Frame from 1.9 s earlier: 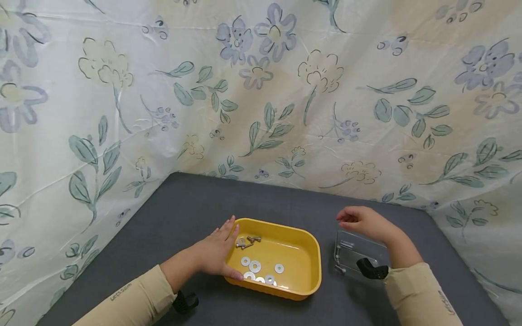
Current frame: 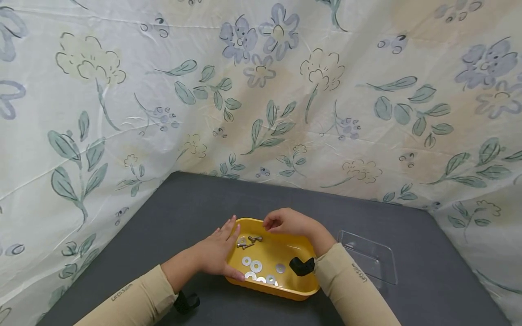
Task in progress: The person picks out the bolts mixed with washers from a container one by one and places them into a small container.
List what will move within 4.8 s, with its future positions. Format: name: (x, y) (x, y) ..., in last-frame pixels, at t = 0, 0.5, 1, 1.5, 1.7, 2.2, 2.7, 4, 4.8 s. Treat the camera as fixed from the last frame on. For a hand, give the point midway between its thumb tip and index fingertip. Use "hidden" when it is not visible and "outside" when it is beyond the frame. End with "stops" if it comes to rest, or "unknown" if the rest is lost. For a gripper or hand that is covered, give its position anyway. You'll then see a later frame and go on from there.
short silver bolt: (258, 238) (258, 238) (258, 238) (258, 238) (259, 239) (257, 245) (258, 248) (272, 228) (313, 215)
right hand: (267, 231) (265, 239) (265, 243) (267, 245) (265, 245) (259, 250) (260, 252) (274, 233) (315, 219)

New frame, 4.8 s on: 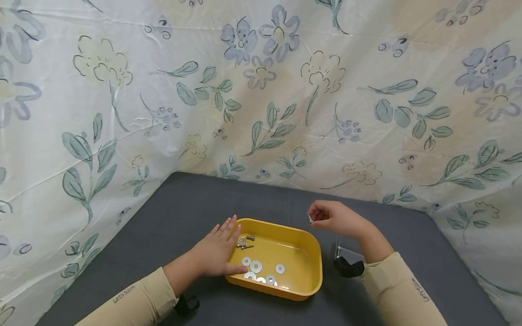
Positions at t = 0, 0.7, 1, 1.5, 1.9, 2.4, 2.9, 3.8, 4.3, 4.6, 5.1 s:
short silver bolt: (311, 219) (340, 224) (352, 234) (359, 242) (344, 260) (344, 260) (344, 260) hidden hidden hidden hidden
right hand: (313, 223) (344, 230) (355, 237) (362, 245) (362, 243) (359, 238) (347, 226) (291, 226) (267, 231) (257, 235) (253, 244)

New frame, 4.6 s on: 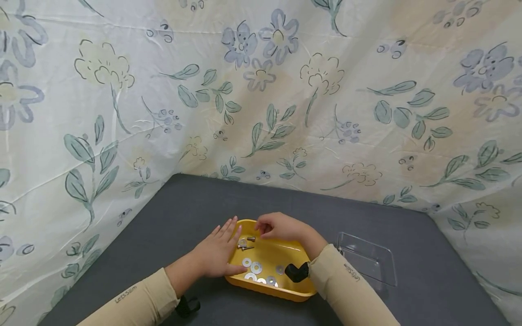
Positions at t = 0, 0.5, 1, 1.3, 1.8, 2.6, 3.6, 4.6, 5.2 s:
short silver bolt: (251, 239) (251, 239) (252, 241) (253, 243) (254, 244) (256, 245) (264, 230) (306, 215) (335, 218)
right hand: (260, 236) (256, 244) (256, 246) (258, 247) (259, 249) (259, 251) (266, 234) (308, 218) (338, 221)

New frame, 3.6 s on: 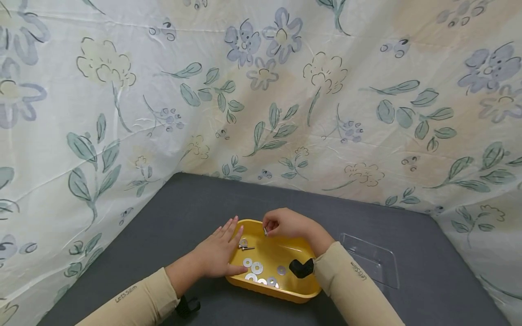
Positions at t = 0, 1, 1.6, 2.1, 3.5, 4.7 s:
short silver bolt: (265, 230) (308, 215) (337, 218) (350, 226) hidden hidden
right hand: (267, 234) (309, 218) (339, 222) (352, 230) (358, 230) (304, 226)

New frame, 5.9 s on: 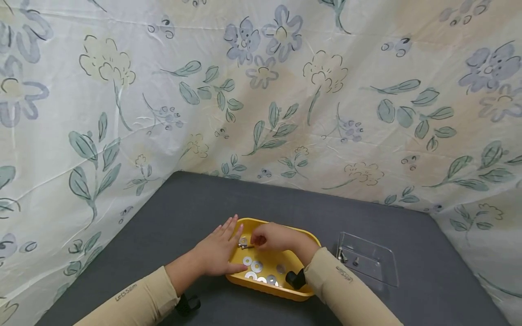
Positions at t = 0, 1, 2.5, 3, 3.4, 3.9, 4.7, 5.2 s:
long thin bolt: (249, 247) (247, 248) hidden hidden (248, 240) (255, 233) (289, 217) (323, 213)
right hand: (256, 248) (247, 255) (250, 257) (252, 254) (250, 247) (256, 238) (290, 221) (325, 217)

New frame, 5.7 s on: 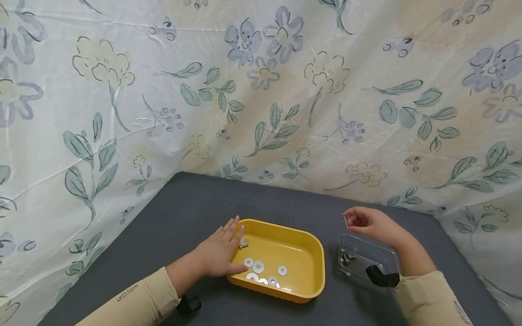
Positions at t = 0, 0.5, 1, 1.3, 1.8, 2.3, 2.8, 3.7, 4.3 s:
long thin bolt: (346, 222) (356, 234) (360, 241) (361, 243) hidden hidden hidden hidden hidden
right hand: (348, 226) (358, 236) (361, 243) (361, 244) (362, 244) (358, 234) (336, 225) (279, 233) (258, 242)

